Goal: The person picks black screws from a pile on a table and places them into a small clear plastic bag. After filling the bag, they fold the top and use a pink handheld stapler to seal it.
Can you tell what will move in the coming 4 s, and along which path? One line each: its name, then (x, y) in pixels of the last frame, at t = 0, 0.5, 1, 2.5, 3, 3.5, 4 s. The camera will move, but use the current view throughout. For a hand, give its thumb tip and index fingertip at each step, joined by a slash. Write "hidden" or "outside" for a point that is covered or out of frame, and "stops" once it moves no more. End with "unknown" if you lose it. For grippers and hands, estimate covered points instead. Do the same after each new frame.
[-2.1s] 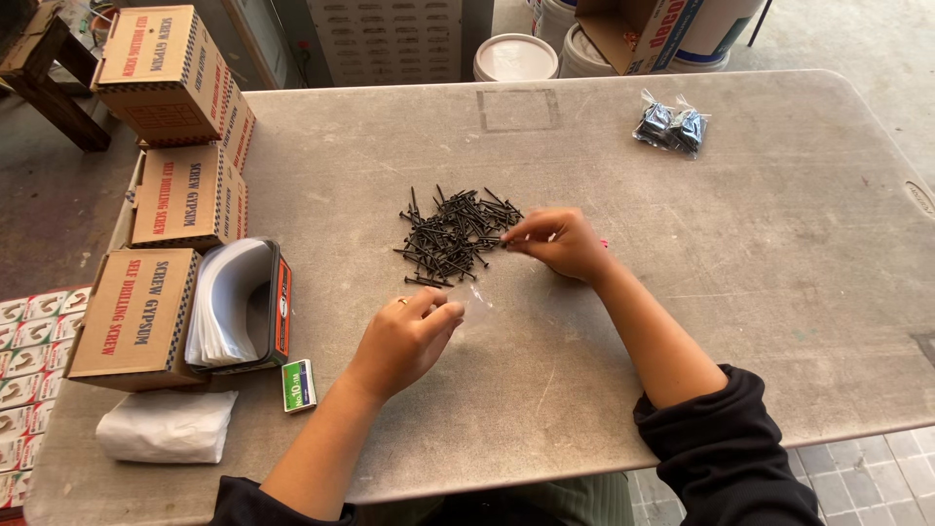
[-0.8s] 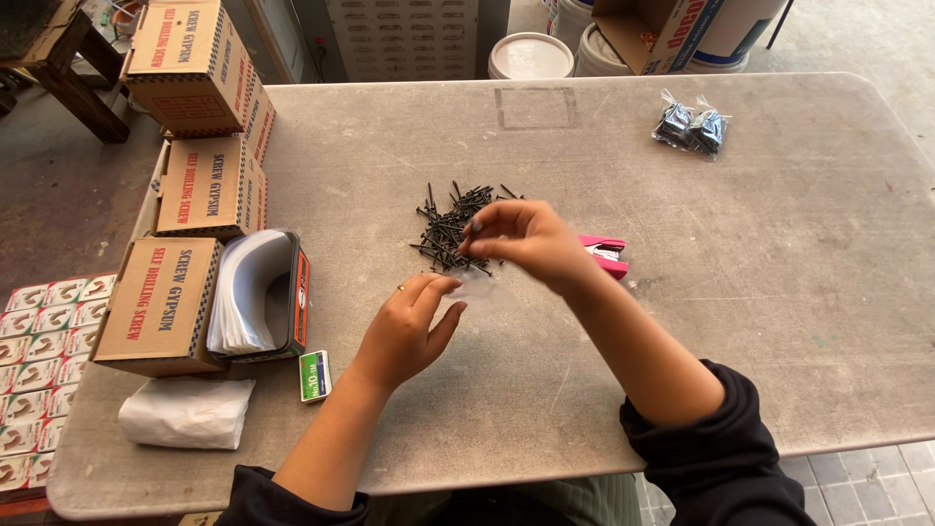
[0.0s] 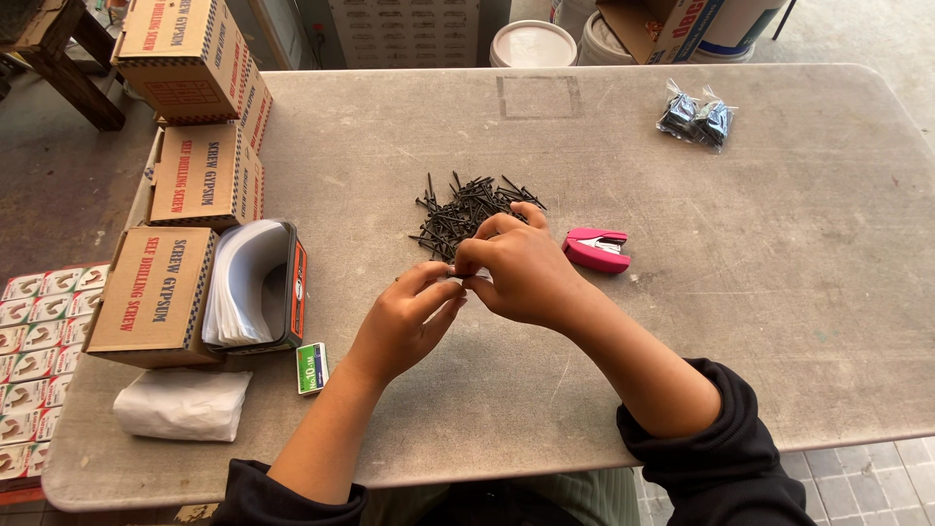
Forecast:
small clear plastic bag: (467, 282) (471, 281) (465, 283) (456, 253) (463, 254) (469, 281) (484, 302)
few black screws: (459, 273) (454, 266) (468, 286) (458, 274) (467, 277) (476, 297) hidden
left hand: (457, 296)/(464, 291) (457, 294)/(465, 293) (462, 298)/(468, 296) (442, 275)/(446, 264) (445, 283)/(444, 258) (464, 290)/(463, 265) (465, 301)/(466, 293)
right hand: (466, 283)/(466, 273) (460, 268)/(458, 266) (474, 284)/(472, 284) (460, 273)/(446, 258) (477, 268)/(468, 265) (500, 283)/(489, 296) (493, 301)/(482, 295)

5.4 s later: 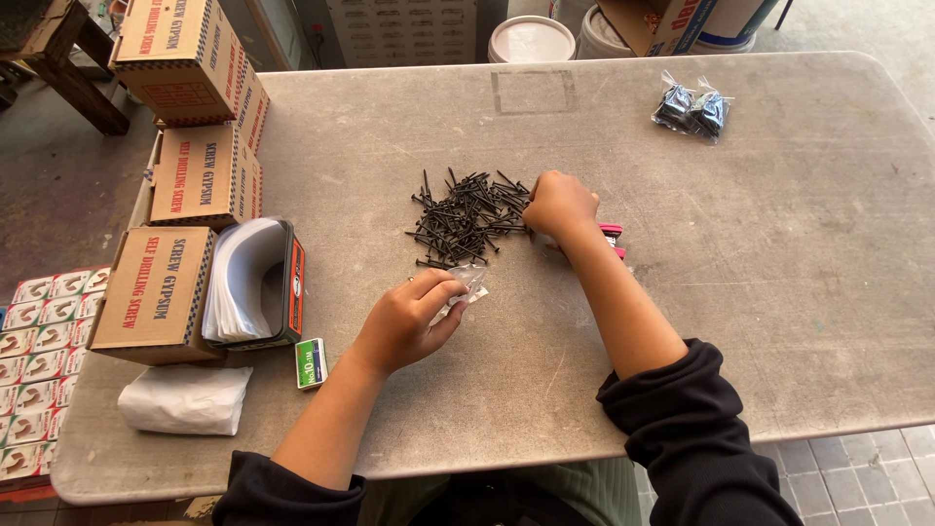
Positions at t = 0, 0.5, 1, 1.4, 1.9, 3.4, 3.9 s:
small clear plastic bag: (467, 286) (462, 273) (467, 280) (472, 298) (466, 294) (466, 268) (461, 272)
left hand: (459, 302)/(465, 294) (453, 288)/(459, 281) (453, 284)/(458, 280) (457, 288)/(461, 284) (450, 287)/(456, 280) (444, 276)/(449, 274) (441, 285)/(443, 286)
right hand: (532, 210)/(531, 204) (464, 234)/(454, 222) (459, 275)/(449, 265) (467, 279)/(470, 283) (470, 279)/(468, 280) (536, 230)/(530, 222) (543, 230)/(531, 228)

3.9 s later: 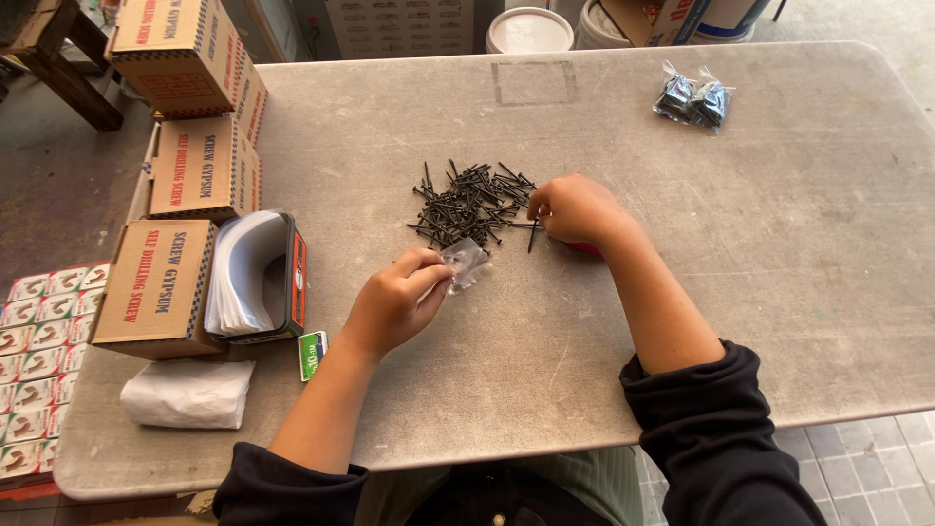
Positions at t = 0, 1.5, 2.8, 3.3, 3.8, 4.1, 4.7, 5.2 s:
small clear plastic bag: (465, 264) (469, 270) (470, 285) (475, 285) (468, 280) (473, 276) (472, 283) (471, 290)
left hand: (444, 277)/(447, 279) (454, 283)/(458, 278) (459, 283)/(467, 281) (461, 286)/(469, 282) (463, 285)/(469, 282) (473, 292)/(477, 289) (465, 287)/(467, 285) (470, 292)/(468, 291)
right hand: (545, 222)/(533, 221) (542, 212)/(547, 204) (471, 279)/(469, 273) (471, 284)/(469, 277) (481, 275)/(479, 267) (491, 287)/(490, 274) (488, 276)/(474, 292) (496, 284)/(477, 302)

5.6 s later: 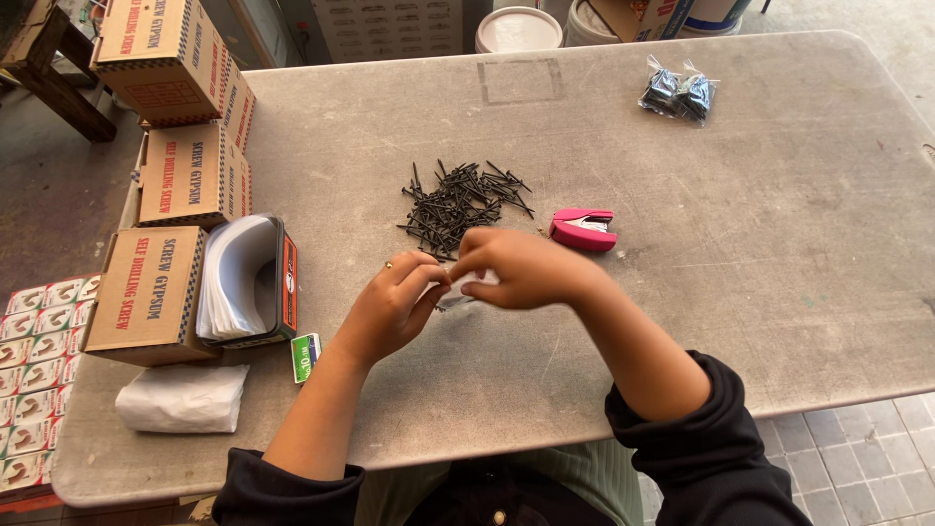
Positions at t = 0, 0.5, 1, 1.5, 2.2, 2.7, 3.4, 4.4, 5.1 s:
few black screws: hidden hidden (499, 227) (441, 254) hidden hidden hidden hidden hidden
right hand: (467, 289)/(451, 286) (519, 206)/(533, 201) (513, 237)/(506, 232) (448, 262)/(447, 255) (461, 265)/(458, 258) (457, 266)/(452, 264) (463, 291)/(463, 291) (461, 282)/(459, 281) (464, 279)/(454, 282)

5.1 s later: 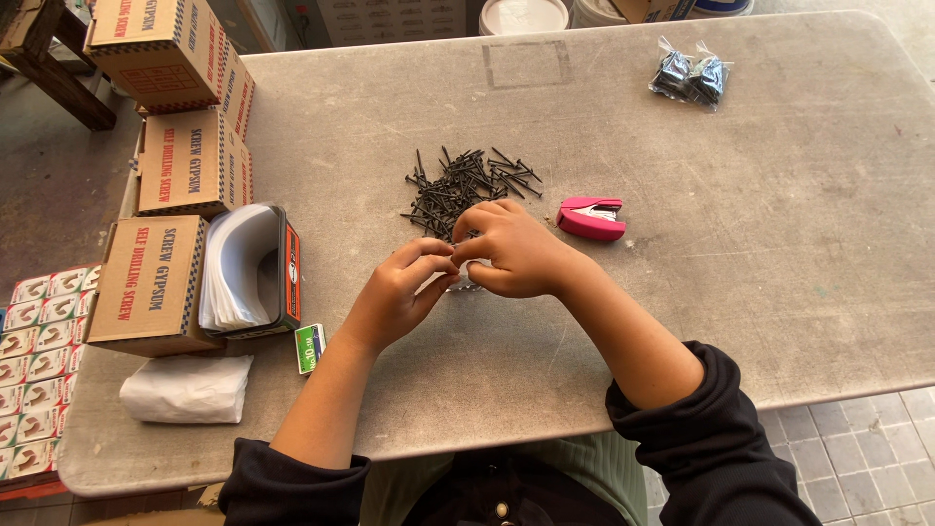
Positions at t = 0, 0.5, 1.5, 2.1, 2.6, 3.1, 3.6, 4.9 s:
few black screws: hidden hidden (520, 173) (470, 237) (464, 261) (474, 265) hidden hidden
left hand: (453, 276)/(452, 274) (450, 274)/(449, 272) (454, 277)/(452, 277) (460, 272)/(459, 271) (465, 269)/(463, 266) (476, 272)/(474, 270) (473, 273)/(473, 271) (471, 282)/(477, 276)
right hand: (470, 269)/(460, 272) (505, 187)/(491, 188) (527, 167)/(530, 165) (470, 238)/(474, 228) (468, 266)/(465, 260) (483, 266)/(487, 258) (494, 266)/(493, 271) (516, 207)/(514, 205)

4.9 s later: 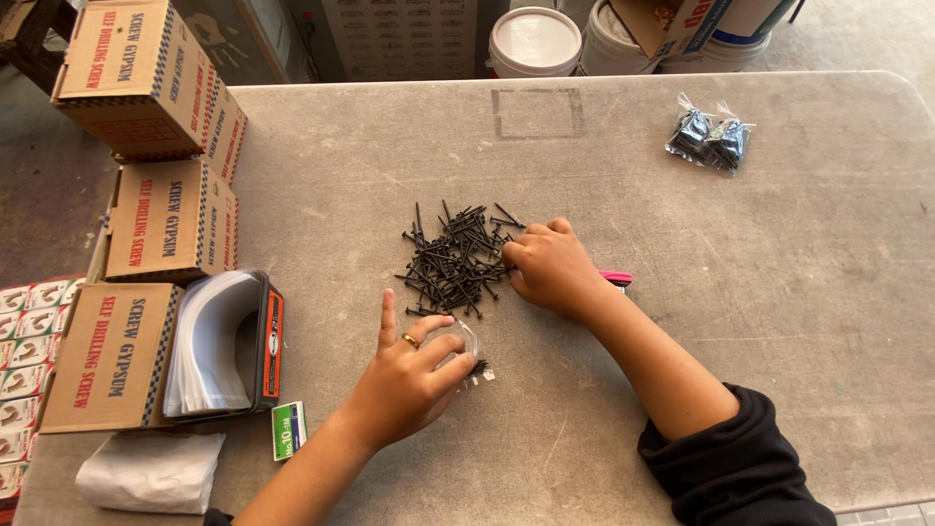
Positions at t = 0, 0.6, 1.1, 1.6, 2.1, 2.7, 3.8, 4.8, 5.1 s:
small clear plastic bag: (466, 354) (459, 340) (463, 344) (455, 346) (465, 355) (462, 353) (462, 344) (457, 335) (457, 336)
few black screws: (507, 270) (525, 291) (469, 328) hidden hidden hidden hidden hidden hidden
left hand: (463, 371)/(470, 366) (440, 359)/(454, 348) (442, 362)/(453, 353) (449, 358)/(462, 357) (454, 360)/(462, 360) (449, 354)/(457, 355) (453, 359)/(459, 361) stops
right hand: (515, 272)/(514, 268) (531, 278)/(518, 279) (474, 321)/(475, 316) (461, 342)/(472, 350) (465, 345)/(476, 352) (460, 346)/(460, 347) (492, 353)/(480, 365) (506, 281)/(506, 281) (496, 274)/(495, 265)

